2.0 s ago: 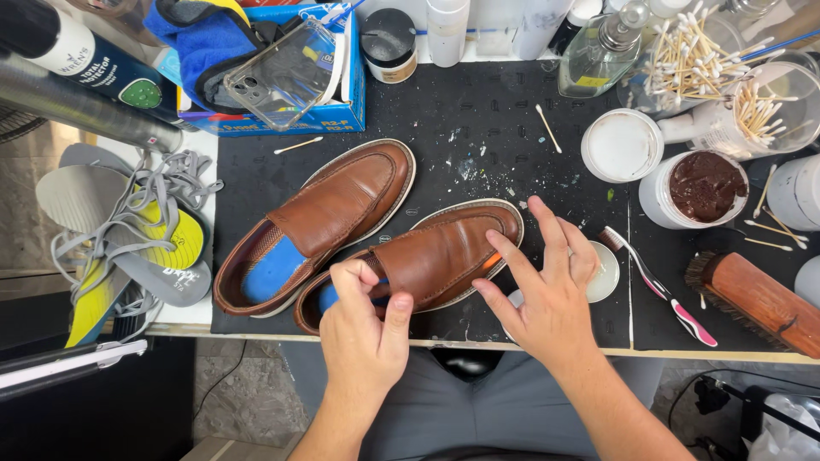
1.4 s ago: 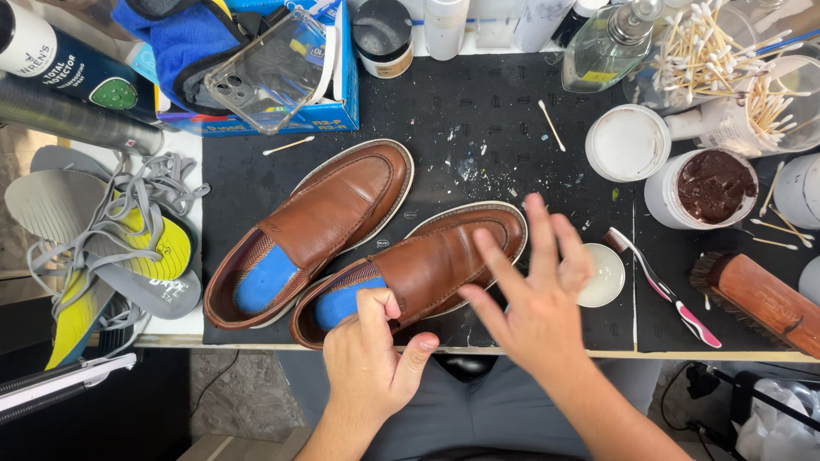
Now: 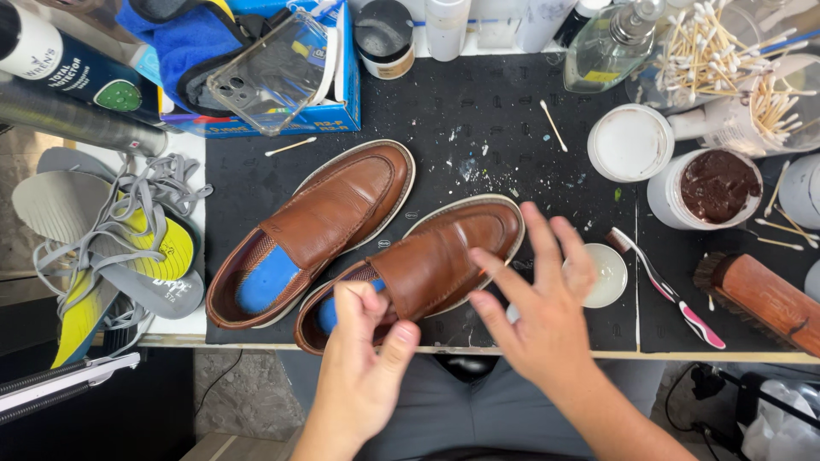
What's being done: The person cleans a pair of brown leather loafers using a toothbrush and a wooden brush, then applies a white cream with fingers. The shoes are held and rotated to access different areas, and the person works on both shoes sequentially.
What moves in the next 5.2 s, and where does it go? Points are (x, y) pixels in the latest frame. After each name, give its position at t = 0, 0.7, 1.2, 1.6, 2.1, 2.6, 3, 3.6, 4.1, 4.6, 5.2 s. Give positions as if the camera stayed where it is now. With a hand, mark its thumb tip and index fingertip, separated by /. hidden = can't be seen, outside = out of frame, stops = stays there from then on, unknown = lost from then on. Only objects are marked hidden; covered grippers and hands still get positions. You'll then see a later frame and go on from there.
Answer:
brown leather loafer: (415, 269) (413, 274) (418, 291) (421, 297) (426, 291) (431, 282) (426, 278) (427, 274) (421, 279) (422, 280) (421, 295)
left hand: (409, 325)/(379, 311) (390, 359)/(389, 299) (439, 452)/(410, 353) (434, 458)/(408, 354) (393, 422)/(399, 324) (366, 310)/(392, 275) (365, 288)/(385, 270) (401, 270)/(393, 209) (392, 271)/(395, 212) (401, 276)/(392, 214) (421, 342)/(356, 277)
right hand: (471, 289)/(476, 249) (472, 294)/(484, 249) (495, 290)/(498, 248) (482, 312)/(471, 271) (559, 311)/(560, 281) (599, 313)/(595, 284) (594, 310)/(592, 287) (499, 323)/(496, 283) (459, 316)/(465, 270) (473, 310)/(480, 266) (453, 329)/(448, 281)

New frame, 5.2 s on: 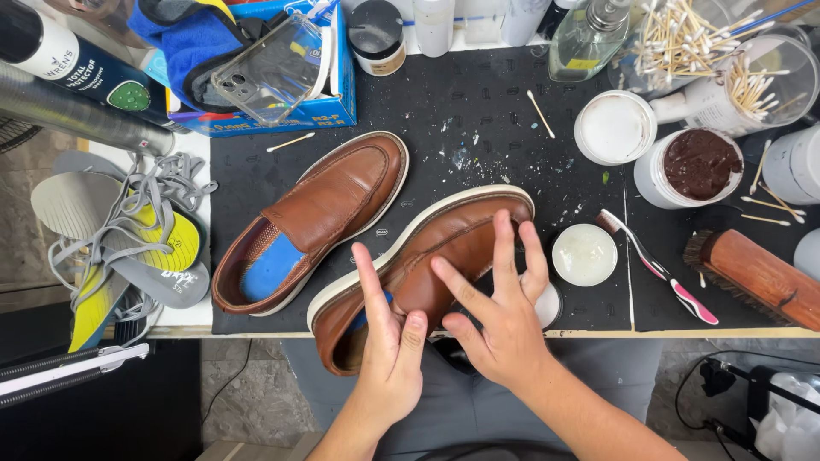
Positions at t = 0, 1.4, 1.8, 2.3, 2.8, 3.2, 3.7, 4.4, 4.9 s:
brown leather loafer: (420, 271) (425, 267) (426, 266) (442, 241) (454, 230) (457, 227) (459, 226) (453, 233) (471, 222)
left hand: (420, 312)/(357, 252) (502, 271)/(518, 190) (378, 366)/(342, 246) (463, 344)/(352, 287) (475, 337)/(364, 270) (475, 333)/(369, 267) (472, 329)/(373, 267) (466, 330)/(372, 266) (461, 324)/(364, 253)
right hand: (451, 301)/(445, 255) (607, 291)/(609, 266) (595, 281)/(589, 258) (593, 273)/(591, 256) (582, 281)/(582, 248) (477, 274)/(458, 242) (462, 291)/(442, 255) (600, 284)/(602, 243) (592, 296)/(597, 256)

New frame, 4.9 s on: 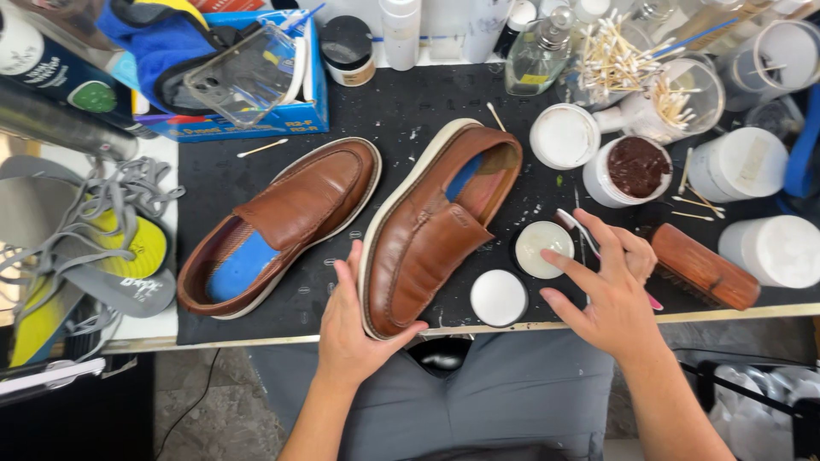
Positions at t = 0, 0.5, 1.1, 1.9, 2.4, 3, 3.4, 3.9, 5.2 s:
left hand: (427, 328)/(332, 257) (426, 326)/(358, 259) (429, 325)/(361, 258) (427, 322)/(352, 256) (421, 320)/(341, 252) (426, 318)/(326, 261) (425, 317)/(331, 257) (435, 334)/(346, 266) (440, 332)/(353, 246)
right hand: (545, 295)/(547, 258) (446, 283)/(442, 247) (433, 296)/(427, 256) (415, 343)/(399, 299) (409, 352)/(393, 304) (433, 299)/(422, 259) (434, 312)/(425, 270) (530, 283)/(535, 244) (457, 268)/(447, 225)

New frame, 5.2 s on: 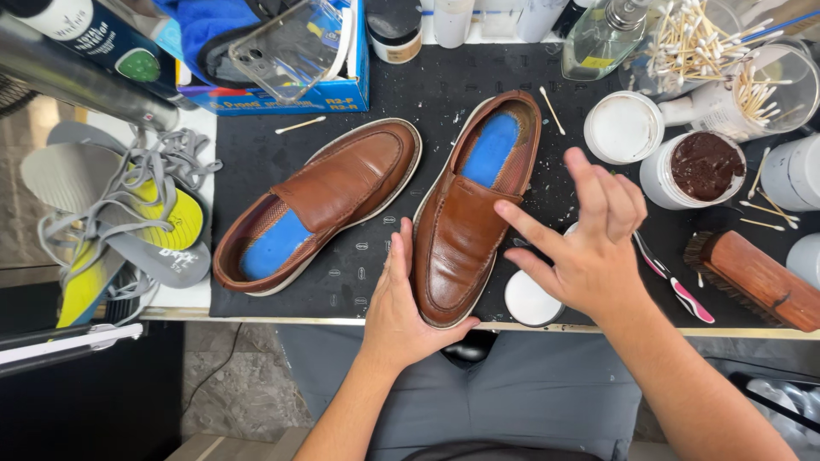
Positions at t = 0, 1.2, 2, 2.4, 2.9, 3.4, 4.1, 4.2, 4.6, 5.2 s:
left hand: (475, 324)/(392, 232) (477, 322)/(395, 234) (475, 323)/(390, 228) (457, 323)/(385, 224) (460, 320)/(377, 221) (459, 319)/(381, 220) stops
right hand: (498, 259)/(492, 215) (452, 227)/(457, 182) (590, 285)/(586, 256) (539, 256)/(530, 220) (499, 232)/(481, 198) (486, 255)/(466, 220) (498, 260)/(497, 214) (493, 278)/(488, 234) (496, 283)/(488, 242) (487, 248)/(487, 198)

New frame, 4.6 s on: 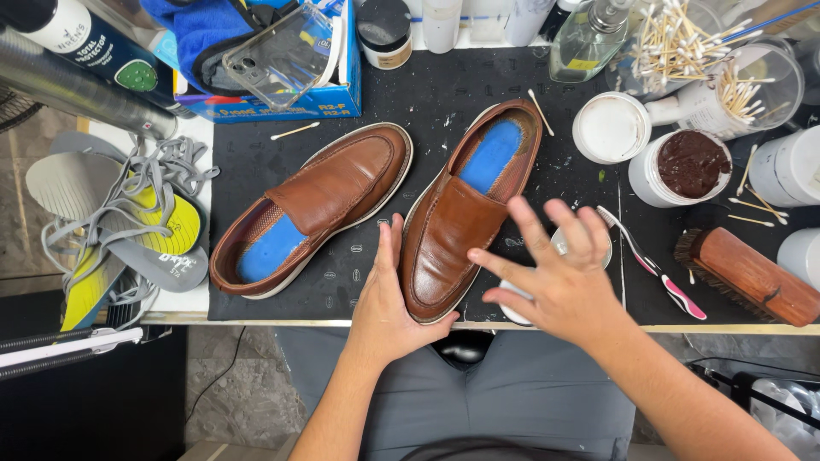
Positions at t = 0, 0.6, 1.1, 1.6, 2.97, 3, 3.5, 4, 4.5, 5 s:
brown leather loafer: (465, 213) (463, 212) (466, 212) (477, 216) (463, 230) (462, 230) (467, 216) (462, 219) (468, 216) (470, 209)
small round tin lid with white inside: (520, 300) (520, 300) (520, 300) (520, 300) (520, 300) (520, 300) (544, 255) (535, 260) stops
left hand: (454, 319)/(379, 221) (454, 319)/(377, 222) (455, 321)/(378, 222) (478, 340)/(395, 256) (503, 266)/(482, 220) (503, 263)/(480, 218) (506, 275)/(460, 178) (435, 246)/(421, 200) (408, 236)/(414, 194) (424, 236)/(449, 180)
right hand: (490, 284)/(481, 244) (480, 249)/(478, 200) (470, 270)/(468, 224) (546, 292)/(560, 246) (554, 290)/(586, 272) (553, 291)/(585, 273) (536, 317)/(543, 283) (471, 320)/(457, 275) (462, 281)/(453, 247) (487, 249)/(471, 216)

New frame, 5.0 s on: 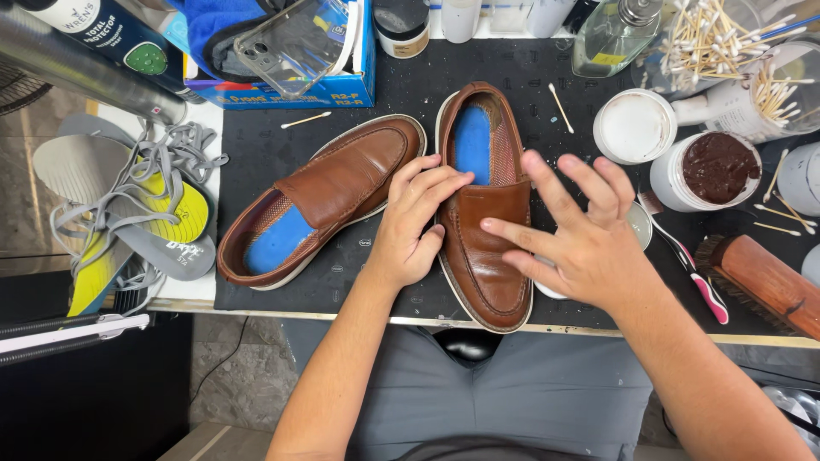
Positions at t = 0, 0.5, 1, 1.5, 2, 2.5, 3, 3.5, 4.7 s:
brown leather loafer: (486, 209) (485, 208) (491, 205) (492, 214) (546, 265) (418, 282) (441, 264) (428, 262) (411, 322)
small round tin lid with white inside: (553, 274) (553, 274) (553, 274) (571, 277) (559, 200) (549, 137) stops
left hand: (436, 235)/(465, 179) (436, 244)/(465, 184) (456, 231)/(466, 167) (574, 145)/(577, 142) (288, 249)/(456, 111) (347, 313)/(368, 211) (375, 362)/(329, 259) (395, 341)/(302, 284) (281, 355)/(287, 313)
right hand: (501, 251)/(486, 217) (510, 254)/(508, 203) (514, 303)/(557, 236) (554, 305)/(612, 258) (592, 277)/(642, 238) (541, 254)/(558, 227) (548, 276)/(577, 220) (534, 254)/(568, 176) (551, 279)/(598, 207)

